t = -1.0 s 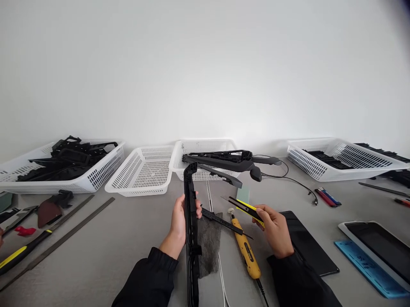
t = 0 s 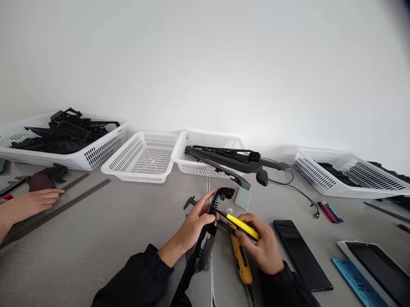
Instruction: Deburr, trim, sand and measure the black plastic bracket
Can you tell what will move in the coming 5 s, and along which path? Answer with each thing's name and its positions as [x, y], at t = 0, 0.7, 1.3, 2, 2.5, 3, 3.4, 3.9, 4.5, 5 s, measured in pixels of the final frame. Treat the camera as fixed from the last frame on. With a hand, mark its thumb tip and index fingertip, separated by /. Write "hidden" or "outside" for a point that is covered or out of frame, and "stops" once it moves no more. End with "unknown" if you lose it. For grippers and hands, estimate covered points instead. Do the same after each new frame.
long black plastic bracket: [200, 246] [200, 246] [206, 250] [210, 257] [211, 256] [211, 258] stops
left hand: [215, 216]/[215, 190] [213, 213]/[215, 192] [217, 215]/[219, 215] [223, 224]/[225, 225] [219, 222]/[223, 223] [218, 220]/[224, 221] [220, 222]/[224, 220] stops
right hand: [237, 229]/[236, 227] [239, 223]/[239, 224] [238, 225]/[238, 225] [233, 231]/[238, 237] [235, 228]/[243, 237] stops

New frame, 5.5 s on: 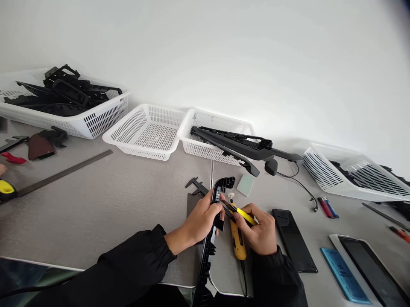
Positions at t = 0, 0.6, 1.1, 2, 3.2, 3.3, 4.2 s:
yellow and black utility knife: [242, 214] [250, 208] [248, 210] [250, 210] [247, 211] stops
left hand: [222, 205]/[225, 202] [227, 220]/[238, 211] [224, 217]/[239, 203] [224, 214]/[233, 189] [224, 212]/[230, 189] [223, 212]/[228, 189] [223, 215]/[227, 188]
right hand: [234, 211]/[241, 221] [243, 204]/[247, 214] [239, 206]/[245, 216] [243, 206]/[248, 218] [239, 208]/[244, 218] stops

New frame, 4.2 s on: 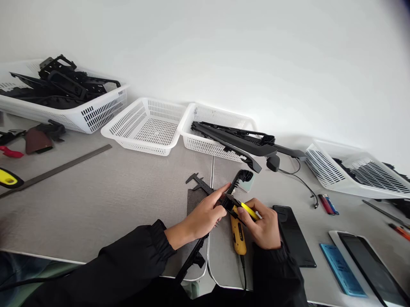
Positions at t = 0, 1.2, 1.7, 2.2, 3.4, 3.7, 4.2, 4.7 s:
yellow and black utility knife: [246, 208] [250, 205] [250, 205] [254, 201] [248, 206] [248, 204] [243, 206] [246, 204]
left hand: [224, 211]/[228, 184] [223, 210]/[229, 184] [229, 208]/[236, 205] [230, 228]/[241, 197] [225, 210]/[237, 194] [224, 211]/[237, 198] [225, 210]/[233, 210] [224, 211]/[232, 208]
right hand: [238, 205]/[244, 215] [241, 202]/[247, 212] [241, 202]/[245, 210] [247, 198]/[250, 206] [240, 202]/[244, 210] [239, 201]/[244, 209] [235, 204]/[239, 211] [237, 202]/[241, 209]

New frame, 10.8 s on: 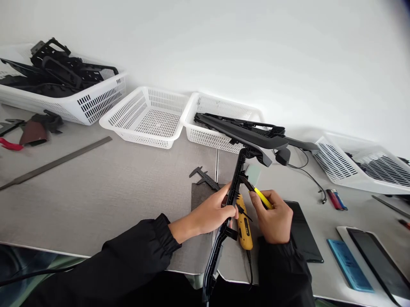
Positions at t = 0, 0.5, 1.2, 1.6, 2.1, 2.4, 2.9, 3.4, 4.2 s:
left hand: [236, 213]/[246, 186] [234, 213]/[248, 196] [236, 210]/[244, 191] stops

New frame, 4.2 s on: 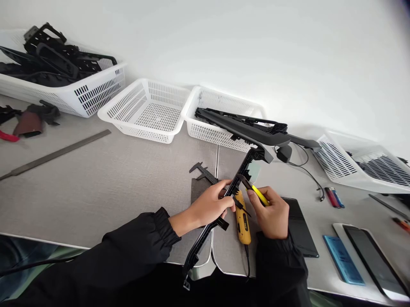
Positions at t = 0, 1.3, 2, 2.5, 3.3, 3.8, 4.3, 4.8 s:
long black plastic bracket: [220, 209] [220, 209] [220, 209] [221, 210] [222, 203] stops
yellow and black utility knife: [257, 193] [258, 192] [255, 192] [258, 193] [253, 196] [250, 198] [254, 195] [250, 198]
right hand: [249, 190]/[252, 198] [250, 189]/[253, 198] [248, 191]/[252, 198] [249, 191]/[253, 199] [245, 195]/[248, 200] stops

